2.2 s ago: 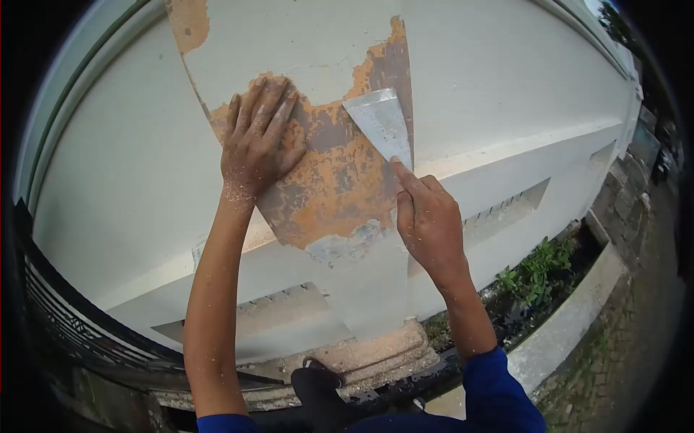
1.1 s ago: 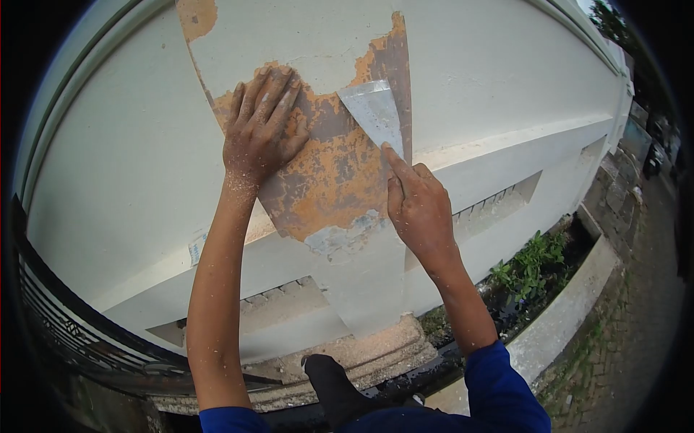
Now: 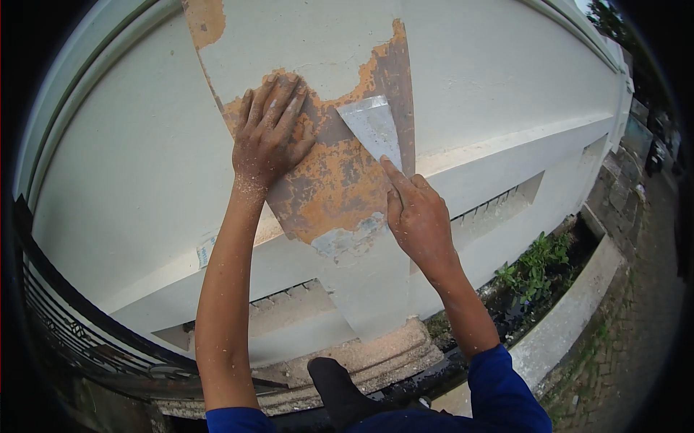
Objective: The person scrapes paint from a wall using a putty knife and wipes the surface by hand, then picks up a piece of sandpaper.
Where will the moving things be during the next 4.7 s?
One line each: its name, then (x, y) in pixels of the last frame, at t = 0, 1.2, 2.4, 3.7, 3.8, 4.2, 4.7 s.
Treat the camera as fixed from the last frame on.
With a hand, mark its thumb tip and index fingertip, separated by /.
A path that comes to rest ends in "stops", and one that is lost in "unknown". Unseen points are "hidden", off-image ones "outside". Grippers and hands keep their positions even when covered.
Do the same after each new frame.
metal putty knife with wooden handle: (378, 141) (370, 135) (365, 142) (359, 135) (358, 132) (356, 124) (418, 289)
left hand: (307, 131)/(304, 89) (303, 127)/(305, 90) (291, 120)/(294, 86) (289, 119)/(288, 83) (288, 120)/(288, 83) (284, 118)/(287, 83) (346, 136)/(334, 89)
right hand: (393, 192)/(387, 159) (382, 193)/(378, 155) (380, 197)/(373, 161) (374, 192)/(368, 155) (372, 190)/(367, 153) (374, 185)/(367, 149) (429, 320)/(428, 302)

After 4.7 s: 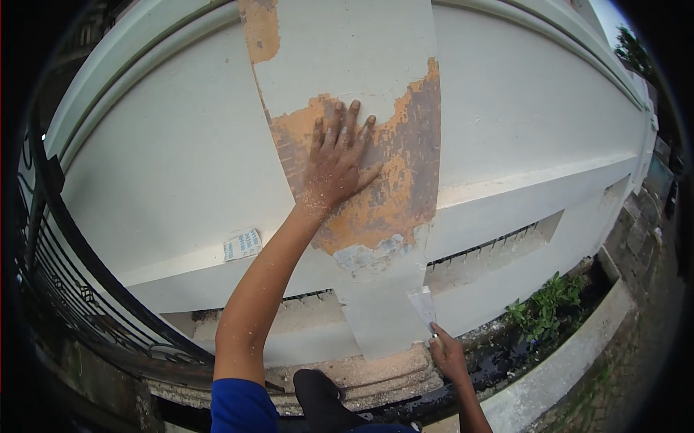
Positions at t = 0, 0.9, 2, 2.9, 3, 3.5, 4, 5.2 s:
metal putty knife with wooden handle: (426, 311) (470, 355) (457, 348) (463, 224) (451, 189) (428, 142) (428, 159) (416, 163)
left hand: (377, 162)/(372, 118) (406, 181)/(425, 144) (393, 90)/(391, 41) (348, 57)/(325, 15) (354, 70)/(336, 25) (347, 82)/(330, 42) (348, 87)/(334, 47) (345, 91)/(338, 52)
right hand: (432, 341)/(434, 325) (470, 379)/(474, 367) (462, 373)/(463, 358) (477, 267)/(475, 239) (467, 240)/(463, 206) (435, 194)/(437, 163) (437, 208)/(436, 178) (422, 213)/(423, 181)

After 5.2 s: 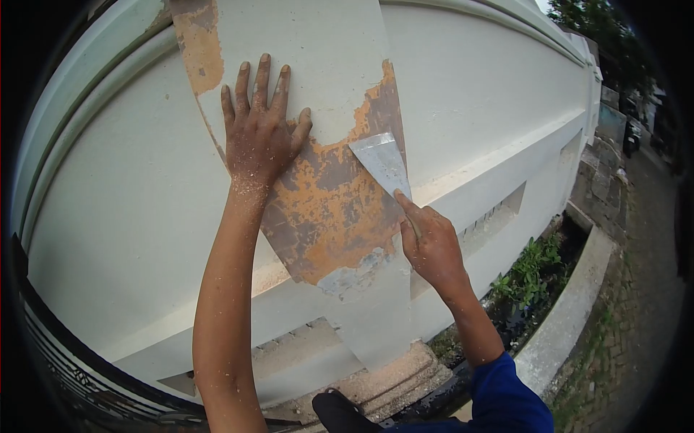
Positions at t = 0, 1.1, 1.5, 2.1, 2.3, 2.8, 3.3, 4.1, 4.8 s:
metal putty knife with wooden handle: (388, 173) (382, 172) (379, 164) (380, 171) (379, 172) (376, 169) (378, 179) (375, 169) (377, 183)
right hand: (404, 223)/(399, 190) (401, 224)/(395, 191) (399, 218)/(392, 185) (396, 224)/(391, 192) (397, 224)/(390, 189) (395, 222)/(389, 189) (397, 229)/(389, 196) (394, 224)/(386, 188) (396, 235)/(389, 201)

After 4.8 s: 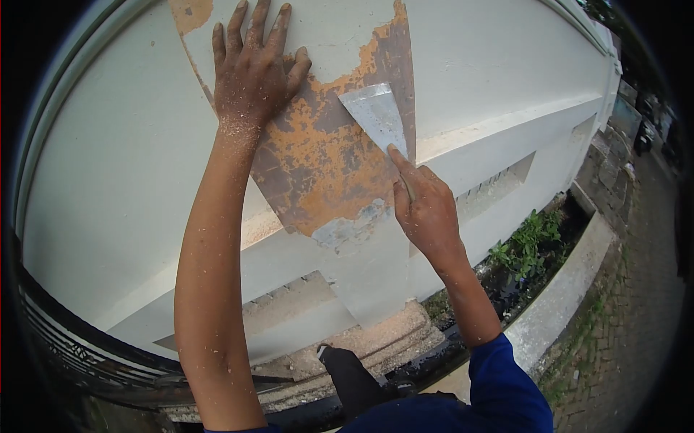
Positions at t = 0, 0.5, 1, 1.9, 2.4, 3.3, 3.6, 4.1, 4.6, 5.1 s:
metal putty knife with wooden handle: (382, 127) (382, 102) (389, 114) (387, 101) (395, 111) (393, 114) (394, 110) (397, 99) (401, 108) (396, 86)
left hand: (295, 55)/(278, 10) (296, 51)/(290, 7) stops
right hand: (400, 185)/(395, 147) (400, 166)/(393, 125) (406, 173)/(401, 137) (407, 165)/(400, 124) (410, 172)/(406, 134) (410, 171)/(405, 135) (412, 168)/(406, 131) (412, 159)/(409, 124) (417, 165)/(413, 130) (413, 147)/(407, 109)

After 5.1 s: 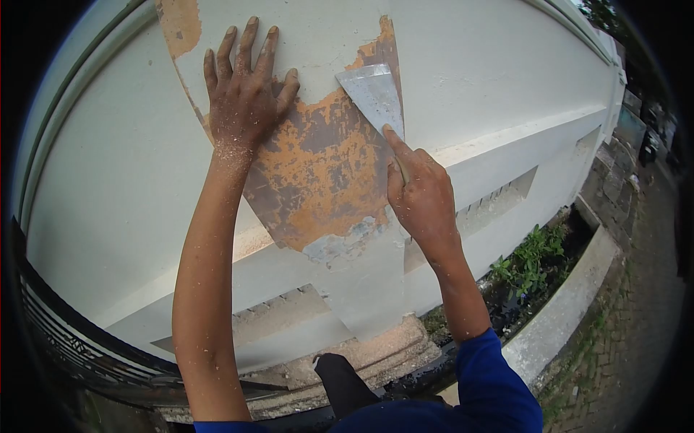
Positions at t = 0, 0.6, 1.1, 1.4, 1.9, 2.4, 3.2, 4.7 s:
metal putty knife with wooden handle: (378, 106) (382, 110) (387, 123) (385, 117) (383, 117) (380, 132) (372, 128) (461, 384)
right hand: (396, 168)/(390, 130) (398, 171)/(393, 133) (403, 182)/(399, 146) (402, 177)/(398, 140) (400, 178)/(397, 140) (396, 191)/(392, 155) (388, 188)/(383, 150) (462, 400)/(465, 382)

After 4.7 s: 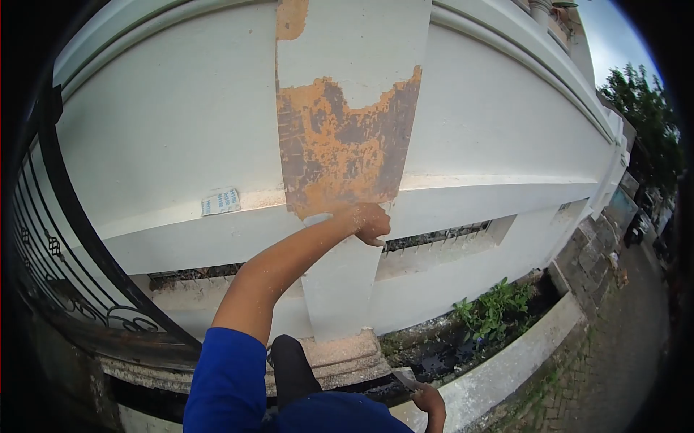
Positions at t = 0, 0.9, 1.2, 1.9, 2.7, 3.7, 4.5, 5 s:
metal putty knife with wooden handle: (410, 383) (399, 370) (395, 371) (413, 373) (415, 251) (400, 134) (405, 144) (403, 132)
left hand: (376, 244)/(372, 232) (361, 187)/(382, 161) (338, 180)/(362, 154) unknown
right hand: (409, 397)/(414, 383) (399, 387)/(406, 371) (398, 391)/(406, 375) (412, 389)/(421, 378) (419, 290)/(416, 277) (406, 160)/(411, 148) (412, 171)/(418, 159) (410, 159)/(415, 148)

